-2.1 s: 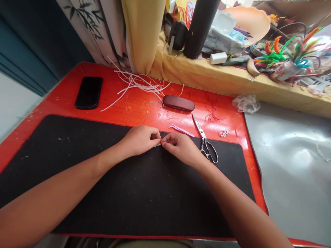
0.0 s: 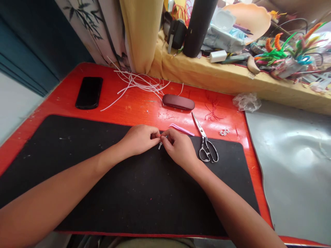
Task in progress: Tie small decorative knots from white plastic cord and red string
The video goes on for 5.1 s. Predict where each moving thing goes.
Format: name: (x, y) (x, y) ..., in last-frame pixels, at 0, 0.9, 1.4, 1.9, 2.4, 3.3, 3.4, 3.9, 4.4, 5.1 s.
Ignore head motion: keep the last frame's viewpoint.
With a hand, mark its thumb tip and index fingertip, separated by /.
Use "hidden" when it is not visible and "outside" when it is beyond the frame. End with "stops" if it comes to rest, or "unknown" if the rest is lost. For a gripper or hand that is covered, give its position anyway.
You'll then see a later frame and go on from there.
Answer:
red string knotted around short white cord pieces: (161, 141) (162, 142) (165, 142) (166, 139) (168, 140) (166, 148) (166, 150) (166, 138) (169, 144) (169, 146)
left hand: (159, 139)/(157, 142) (159, 140)/(160, 143) (159, 139)/(158, 141) (158, 135)/(156, 137) (160, 134)/(159, 135) (171, 145)/(164, 151) (170, 145)/(165, 150) (161, 136)/(163, 137) (165, 142)/(168, 143) (169, 147)/(167, 150)
right hand: (163, 138)/(162, 139) (167, 143)/(165, 143) (171, 146)/(169, 147) (174, 143)/(173, 145) (176, 142)/(175, 145) (172, 150)/(169, 151) (171, 151)/(167, 151) (178, 144)/(175, 142) (172, 148)/(169, 145) (172, 148)/(167, 149)

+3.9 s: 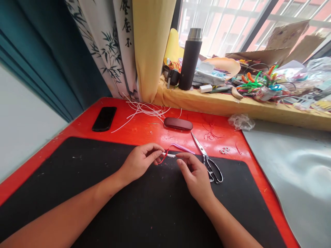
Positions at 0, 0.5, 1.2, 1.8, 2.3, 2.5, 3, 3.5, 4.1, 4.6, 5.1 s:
red string knotted around short white cord pieces: (167, 154) (170, 161) (170, 163) (170, 163) (169, 163) (169, 162) (169, 163) stops
left hand: (162, 152)/(164, 153) (166, 158)/(169, 159) (170, 163)/(168, 166) (169, 163)/(168, 165) (168, 162)/(167, 165) (168, 160)/(166, 162) (169, 162)/(166, 166) (169, 162)/(165, 167) (168, 161)/(166, 166) (169, 163)/(168, 166) (171, 162)/(170, 165)
right hand: (178, 160)/(175, 159) (173, 165)/(170, 162) (173, 165)/(169, 167) (173, 165)/(169, 167) (172, 165)/(169, 167) stops

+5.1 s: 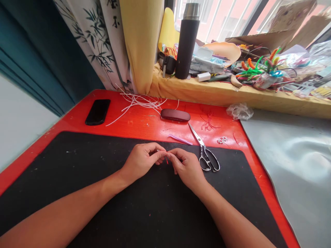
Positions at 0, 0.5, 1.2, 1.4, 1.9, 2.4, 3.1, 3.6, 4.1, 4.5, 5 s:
left hand: (167, 153)/(167, 156) (165, 151)/(167, 149) (161, 148)/(163, 151) (162, 148)/(163, 150) (165, 152)/(165, 153) (165, 155)/(165, 155) (166, 154)/(164, 154) (165, 153)/(163, 153) (164, 150)/(162, 151) (163, 151)/(163, 154) (159, 147)/(159, 150)
right hand: (167, 154)/(165, 160) (169, 152)/(167, 158) (169, 152)/(168, 158) (169, 152)/(168, 158) (168, 154)/(167, 159) (168, 155)/(165, 159) (166, 155)/(166, 159) (167, 155)/(163, 152) (165, 156)/(163, 163) (168, 156)/(166, 161) (170, 155)/(168, 161)

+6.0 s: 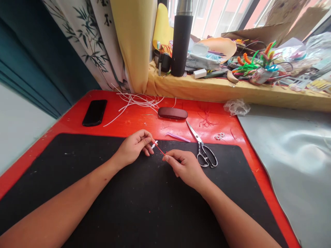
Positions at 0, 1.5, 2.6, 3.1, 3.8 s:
red string knotted around short white cord pieces: (157, 145) (159, 151) (164, 155) stops
left hand: (154, 138)/(151, 142) (159, 147)/(160, 148) (163, 153)/(163, 156) (167, 158)/(162, 153) (167, 159)/(162, 156)
right hand: (165, 157)/(164, 164) (168, 149)/(165, 153) (165, 151)/(166, 156) stops

